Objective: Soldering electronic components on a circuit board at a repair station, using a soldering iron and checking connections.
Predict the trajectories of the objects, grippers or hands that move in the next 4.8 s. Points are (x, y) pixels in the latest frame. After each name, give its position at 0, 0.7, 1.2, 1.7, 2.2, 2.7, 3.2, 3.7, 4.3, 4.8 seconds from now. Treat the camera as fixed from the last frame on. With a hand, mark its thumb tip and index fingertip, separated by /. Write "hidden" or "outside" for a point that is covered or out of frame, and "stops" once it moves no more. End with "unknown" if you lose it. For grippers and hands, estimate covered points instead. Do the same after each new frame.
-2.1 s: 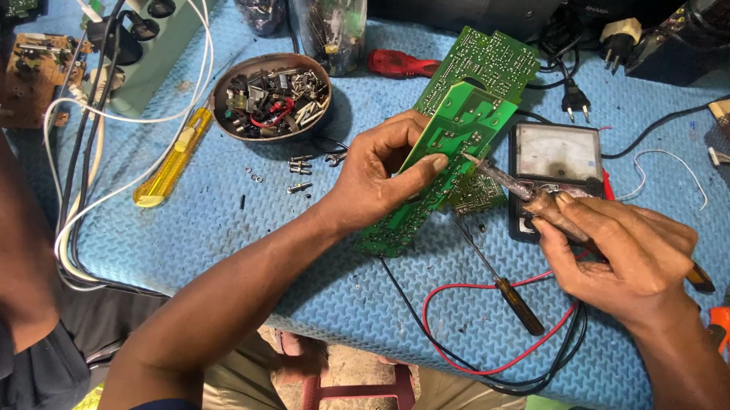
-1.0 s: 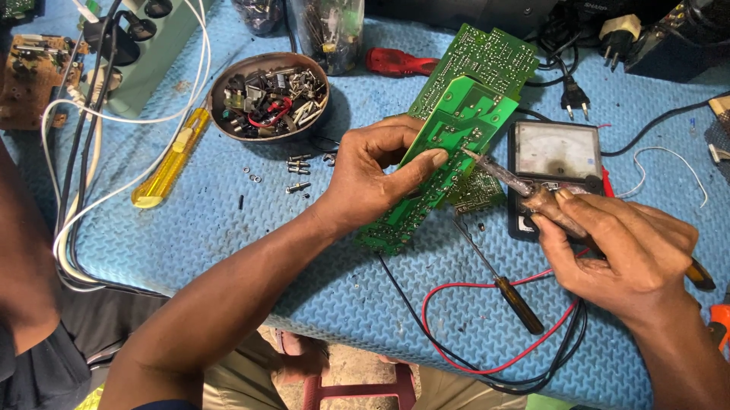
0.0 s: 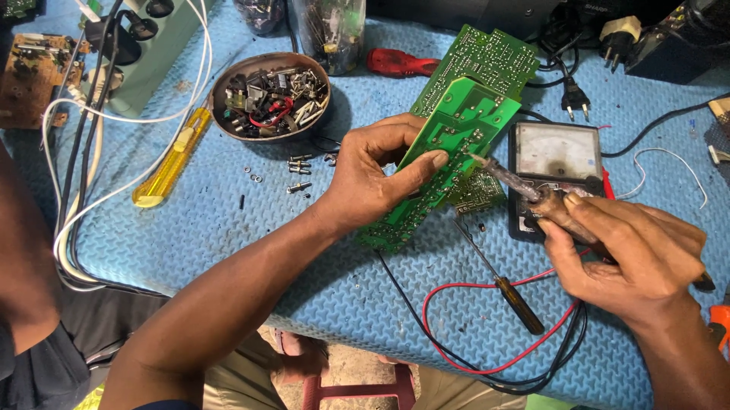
wooden-handled soldering iron: (549, 205) (543, 203) (538, 205) (536, 206) (533, 205) (532, 207) (531, 206) (531, 211) (542, 204) (533, 206)
left hand: (443, 157)/(438, 164) (440, 157)/(423, 166) (439, 159)/(425, 156) (439, 158)/(426, 156) (437, 156)/(425, 160) (437, 155)/(424, 157) (434, 153)/(418, 161) (434, 152)/(418, 161) (434, 146)/(416, 154) (435, 148)/(405, 168)
right hand: (551, 217)/(575, 206) (544, 213)/(569, 201) (539, 220)/(564, 200) (539, 221)/(563, 200) (539, 222)/(561, 202) (538, 221)/(560, 203) (538, 223)/(560, 203) (535, 224)/(561, 210) (544, 221)/(571, 200) (536, 217)/(558, 204)

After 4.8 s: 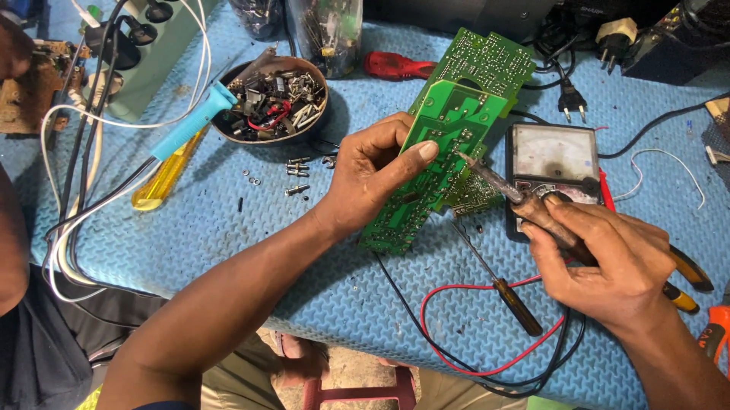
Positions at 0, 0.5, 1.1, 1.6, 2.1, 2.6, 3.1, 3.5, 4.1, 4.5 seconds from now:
narrow green circuit board with a cream back: (431, 166) (434, 167) (428, 161) (418, 149) (401, 173) (416, 193) (431, 199) (434, 212) (430, 221) (426, 228)
wooden-handled soldering iron: (529, 207) (532, 206) (568, 198) (550, 170) (569, 156) (480, 174) (471, 172) (457, 197) (460, 200) (459, 203)
left hand: (431, 150)/(401, 171) (433, 149)/(413, 170) (423, 138)/(440, 140) (410, 123)/(429, 108) (377, 138)/(377, 110) (389, 172)/(389, 151) (370, 199)/(380, 166) (397, 213)/(392, 185) (390, 211)/(393, 198) (389, 215)/(389, 206)
right hand: (532, 219)/(554, 206) (533, 219)/(557, 204) (542, 212)/(589, 187) (533, 193)/(555, 175) (545, 203)/(581, 192) (417, 276)/(460, 199) (435, 257)/(466, 195) (446, 275)/(456, 211) (442, 272)/(463, 222) (448, 280)/(464, 226)

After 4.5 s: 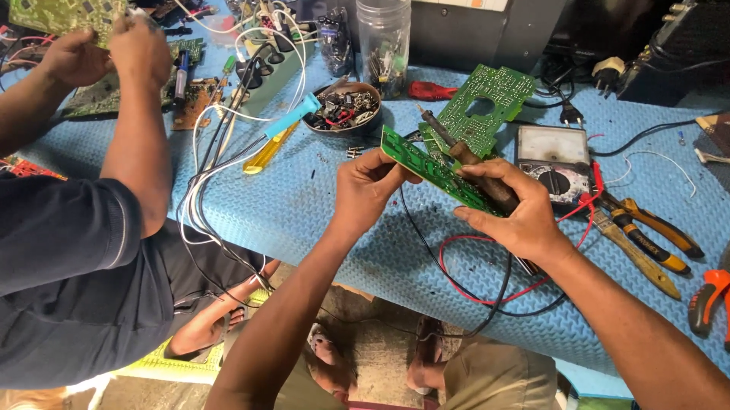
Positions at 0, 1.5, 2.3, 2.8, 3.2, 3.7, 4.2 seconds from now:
narrow green circuit board with a cream back: (439, 172) (451, 158) (429, 182) (427, 178) (434, 166) (429, 154) (418, 145)
wooden-handled soldering iron: (462, 153) (475, 143) (462, 155) (459, 158) (469, 150) (476, 148) (558, 97)
left hand: (413, 162)/(414, 157) (378, 184)/(382, 181) (392, 173)/(391, 159) (411, 171)/(408, 162) (407, 167)/(419, 150) (414, 152)/(422, 131) (421, 128)/(430, 126)
right hand: (455, 212)/(467, 170) (465, 198)/(478, 163) (450, 213)/(461, 172) (439, 231)/(459, 178) (440, 221)/(468, 168) (445, 221)/(474, 165) (552, 139)/(554, 116)

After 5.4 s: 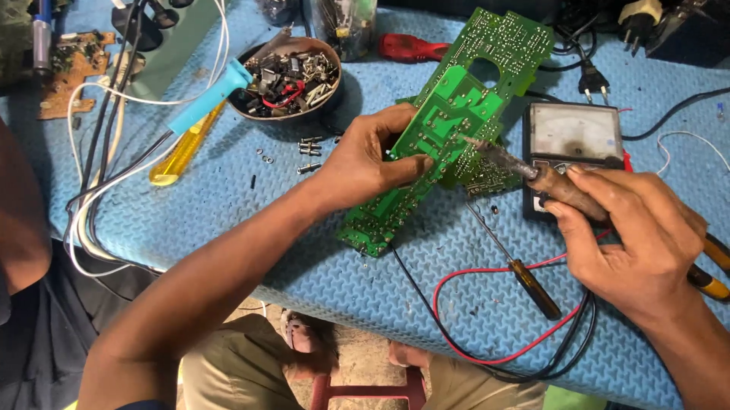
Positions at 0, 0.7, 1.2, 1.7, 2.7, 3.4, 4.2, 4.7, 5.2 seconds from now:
wooden-handled soldering iron: (550, 181) (532, 184) (526, 187) (522, 186) (520, 189) (525, 192) stops
right hand: (555, 198)/(578, 172) (544, 202)/(549, 192) (539, 205)/(545, 193) (534, 202)/(538, 187) (532, 205)/(541, 190) (535, 206)/(543, 198) (533, 206)/(543, 193) (539, 210)/(544, 198) (538, 209)/(546, 200)

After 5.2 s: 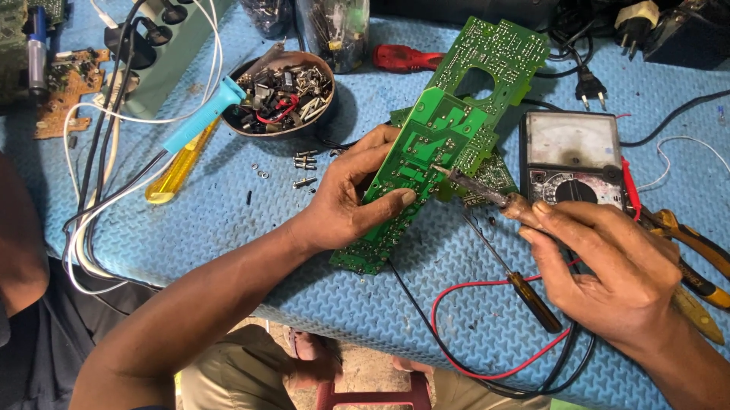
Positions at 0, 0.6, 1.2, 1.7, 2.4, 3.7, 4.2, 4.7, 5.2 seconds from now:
left hand: (414, 191)/(426, 169) (415, 187)/(427, 167) (415, 186)/(423, 171) (409, 187)/(419, 176) (410, 191)/(421, 178) (410, 194)/(423, 176) (410, 193)/(428, 169) (409, 198)/(425, 176) (409, 187)/(421, 183)
right hand: (531, 225)/(539, 215) (530, 225)/(539, 215) (531, 227)/(538, 215) (532, 226)/(539, 218) (532, 227)/(545, 219) (541, 230)/(555, 219) (539, 228)/(550, 216) stops

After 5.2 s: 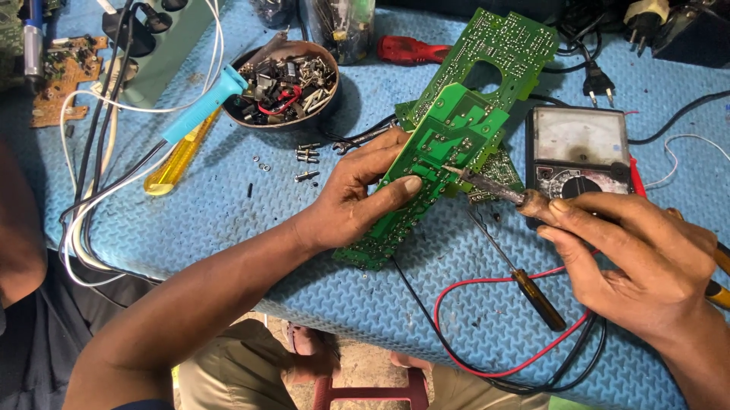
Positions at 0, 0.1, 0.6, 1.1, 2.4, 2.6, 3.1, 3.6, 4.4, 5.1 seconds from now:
narrow green circuit board with a cream back: (421, 175) (422, 175) (421, 174) (421, 173) (424, 180) (417, 201) (381, 292) (368, 392) (416, 367) (469, 390)
wooden-handled soldering iron: (536, 205) (537, 205) (537, 204) (535, 203) (584, 185) (574, 192) (590, 214) outside outside outside
left hand: (417, 181)/(429, 177) (416, 179)/(430, 177) (420, 177)/(430, 175) (420, 179)/(427, 173) (419, 184)/(426, 182) (410, 199)/(420, 197) (365, 294)/(388, 265) outside/(366, 390) outside unknown
right hand: (546, 222)/(558, 212) (546, 224)/(558, 210) (547, 226)/(558, 211) (544, 221)/(558, 209) (585, 207)/(610, 179) (549, 214)/(574, 194) (548, 242)/(571, 256) outside/(430, 400) outside outside

